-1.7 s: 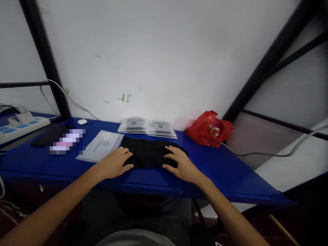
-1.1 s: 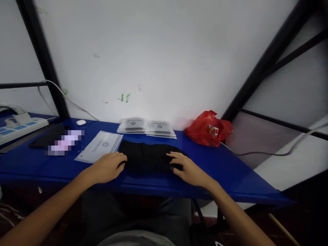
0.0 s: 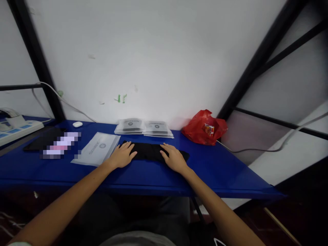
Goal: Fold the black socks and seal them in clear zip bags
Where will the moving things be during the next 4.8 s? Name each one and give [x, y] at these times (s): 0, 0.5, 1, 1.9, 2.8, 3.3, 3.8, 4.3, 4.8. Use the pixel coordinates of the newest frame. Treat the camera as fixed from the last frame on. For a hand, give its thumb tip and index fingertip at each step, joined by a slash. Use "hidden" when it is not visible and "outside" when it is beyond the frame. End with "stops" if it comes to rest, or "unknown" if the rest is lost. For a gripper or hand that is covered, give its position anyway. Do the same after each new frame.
black sock: [150, 152] [150, 152] [149, 152] [148, 154] [143, 155] [148, 157] [154, 158] [149, 157] [150, 157]
left hand: [136, 152]/[134, 144] [135, 151]/[133, 145] [134, 151]/[133, 145] [132, 153]/[131, 149] [118, 144]/[116, 141] [137, 137]/[134, 134] [144, 152]/[141, 143] [131, 152]/[126, 153] [140, 149]/[142, 147]
right hand: [162, 151]/[161, 145] [171, 147]/[167, 144] [164, 151]/[161, 152] [160, 154]/[157, 148] [168, 149]/[165, 145] [169, 151]/[167, 148] stops

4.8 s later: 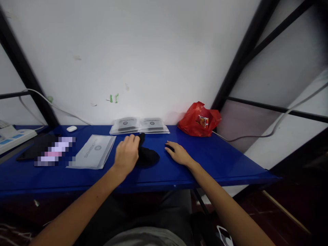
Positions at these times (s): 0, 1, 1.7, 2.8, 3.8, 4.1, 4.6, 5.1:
black sock: [145, 154] [139, 157] [163, 145] [172, 145] stops
clear zip bag with logo: [93, 152] [93, 152] [95, 150] [133, 149] [138, 147] [137, 147] [132, 142] [131, 142]
left hand: [135, 147]/[137, 145] [115, 153]/[115, 149] [116, 155]/[116, 150] [133, 159]/[136, 158] [127, 147]/[128, 148] [128, 150]/[129, 152] [119, 148]/[121, 148] [120, 149]/[122, 149]
right hand: [165, 148]/[164, 144] [133, 153]/[128, 150] [159, 141]/[159, 139] [168, 141]/[168, 139] [146, 154]/[141, 146] [139, 155]/[137, 148] [156, 148]/[155, 147] [173, 155]/[170, 143]

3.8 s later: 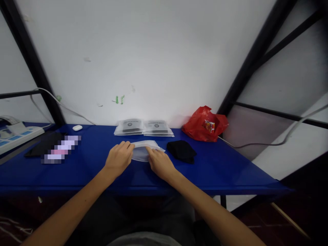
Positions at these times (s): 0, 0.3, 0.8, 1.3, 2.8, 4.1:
black sock: [181, 151] [181, 151] [181, 151] [178, 149] [150, 153] hidden
clear zip bag with logo: [143, 150] [142, 149] [136, 144] [136, 144] [142, 142] [143, 147]
left hand: [132, 149]/[133, 150] [133, 151]/[133, 153] [123, 149]/[125, 149] [124, 150]/[126, 150] [132, 148]/[133, 150] [144, 156]/[149, 155]
right hand: [151, 157]/[145, 148] [143, 157]/[141, 150] [160, 151]/[159, 150] [177, 159]/[174, 147] [158, 159]/[146, 151] unknown

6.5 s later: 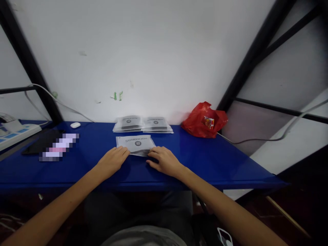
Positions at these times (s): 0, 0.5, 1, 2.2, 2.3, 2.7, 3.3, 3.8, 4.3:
left hand: [121, 155]/[128, 155] [126, 144]/[126, 142] [125, 144]/[127, 147] [126, 148]/[128, 146] [130, 151]/[131, 151] [126, 148]/[129, 150] [118, 148]/[117, 141] [116, 149]/[117, 145] [119, 147]/[118, 151]
right hand: [147, 161]/[147, 157] [146, 148]/[143, 149] [146, 151]/[144, 150] [151, 148]/[146, 149] [149, 150]/[145, 150] [147, 149]/[146, 151] [163, 150]/[161, 144] [163, 152]/[162, 146] [158, 147]/[157, 152]

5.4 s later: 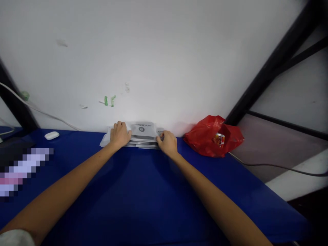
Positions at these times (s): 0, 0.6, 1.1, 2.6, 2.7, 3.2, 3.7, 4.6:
black sock: [143, 131] [142, 133] [142, 134] [140, 135] [140, 135] [140, 135] [139, 134] [133, 169]
clear zip bag with logo: [142, 131] [141, 133] [141, 134] [139, 135] [139, 135] [139, 135] [138, 134] [130, 169]
left hand: [130, 130]/[127, 128] [139, 133]/[138, 125] [133, 134]/[130, 127] [122, 165]/[123, 157] [122, 165]/[123, 157] [122, 165]/[123, 158] [123, 165]/[124, 158] [136, 185]/[138, 174]
right hand: [159, 136]/[159, 136] [143, 134]/[144, 126] [146, 136]/[150, 128] [143, 167]/[143, 158] [143, 167]/[143, 158] [149, 153]/[145, 147] [146, 145]/[142, 140] [144, 181]/[139, 180]

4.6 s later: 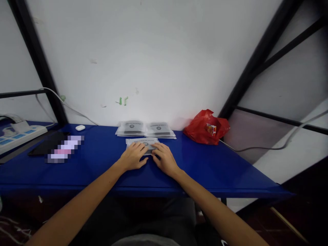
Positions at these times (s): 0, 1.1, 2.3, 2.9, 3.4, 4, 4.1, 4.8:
black sock: [145, 146] [142, 144] [141, 146] [147, 145] [146, 152] [153, 151] [152, 151] [151, 155]
clear zip bag with logo: [143, 146] [138, 144] [136, 146] [146, 145] [145, 153] [151, 153] [151, 154] [150, 158]
left hand: [147, 157]/[148, 151] [139, 148]/[139, 149] [146, 153]/[145, 154] [132, 155]/[131, 158] [141, 149]/[140, 145] [141, 141]/[140, 136] [140, 141]/[140, 136] [137, 143]/[138, 141]
right hand: [153, 155]/[149, 155] [159, 149]/[156, 150] [151, 152]/[147, 153] [166, 148]/[165, 147] [160, 152]/[159, 151] [166, 151]/[163, 152] [165, 151]/[162, 151] [164, 151]/[161, 150]

